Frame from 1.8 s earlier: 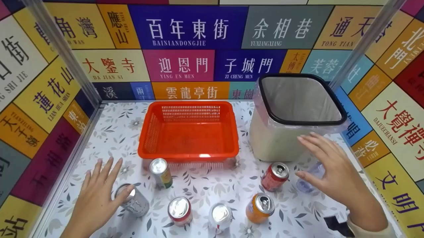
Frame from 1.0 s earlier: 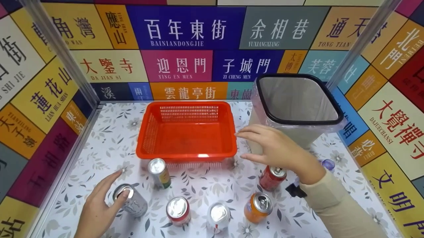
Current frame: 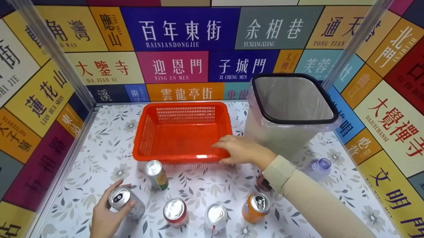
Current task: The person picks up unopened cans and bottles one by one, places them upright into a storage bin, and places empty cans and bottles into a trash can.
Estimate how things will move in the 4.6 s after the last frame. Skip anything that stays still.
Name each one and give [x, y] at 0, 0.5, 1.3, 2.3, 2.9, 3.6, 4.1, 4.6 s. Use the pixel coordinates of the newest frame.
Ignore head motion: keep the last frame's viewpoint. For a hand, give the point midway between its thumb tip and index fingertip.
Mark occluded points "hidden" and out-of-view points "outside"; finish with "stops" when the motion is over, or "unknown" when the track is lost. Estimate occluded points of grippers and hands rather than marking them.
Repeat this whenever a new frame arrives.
tall white Monster can: [129, 204] [129, 204] [128, 204] [129, 203] [129, 202] [121, 193] [113, 180] [112, 157]
left hand: [135, 185] [142, 189] [142, 189] [143, 189] [143, 189] [135, 178] [125, 163] [124, 140]

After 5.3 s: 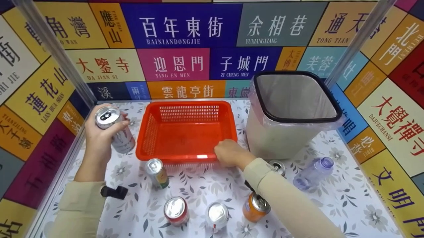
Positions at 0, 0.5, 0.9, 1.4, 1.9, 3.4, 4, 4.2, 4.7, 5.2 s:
tall white Monster can: [117, 130] [125, 118] [136, 111] [150, 106] [153, 109] [157, 113] [158, 113] [159, 113] stops
left hand: [127, 112] [135, 99] [145, 92] [158, 86] [158, 89] [163, 96] [165, 96] [167, 97] [168, 99] [168, 101]

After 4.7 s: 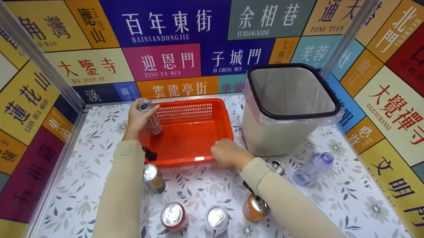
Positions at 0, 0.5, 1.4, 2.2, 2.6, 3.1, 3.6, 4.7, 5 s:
left hand: [159, 100] [159, 102] [162, 104] [159, 100] [152, 94] [142, 95] [143, 121] [166, 164] [167, 162]

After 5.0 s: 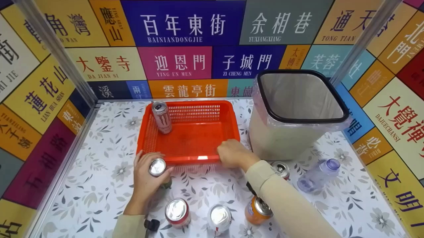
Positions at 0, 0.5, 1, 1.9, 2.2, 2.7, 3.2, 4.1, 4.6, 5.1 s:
slim yellow and green can: [160, 174] [156, 180] [151, 182] [144, 174] [146, 164] [149, 143] [152, 126] [156, 128] [159, 131] [160, 134]
left hand: [173, 159] [169, 166] [162, 169] [154, 158] [155, 149] [158, 127] [158, 108] [164, 112] [169, 115] [171, 116]

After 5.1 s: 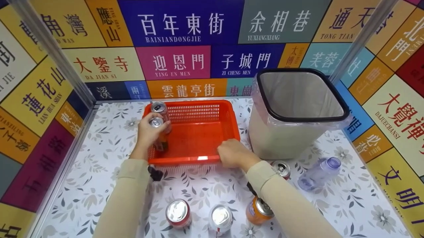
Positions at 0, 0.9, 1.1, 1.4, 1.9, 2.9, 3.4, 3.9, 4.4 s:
left hand: [170, 117] [171, 122] [173, 122] [173, 123] [173, 122] [165, 113] [160, 112] [158, 122] [170, 149]

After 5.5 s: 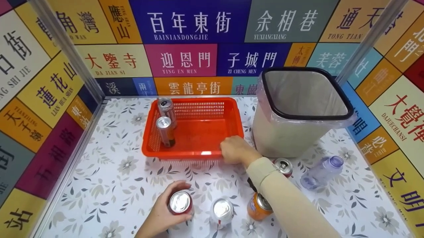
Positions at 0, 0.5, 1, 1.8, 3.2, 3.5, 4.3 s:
red soda can: [181, 205] [182, 204] [182, 205] [181, 201] [183, 128] [189, 118] [193, 116]
left hand: [194, 195] [196, 197] [196, 197] [195, 194] [195, 114] [199, 104] [204, 105]

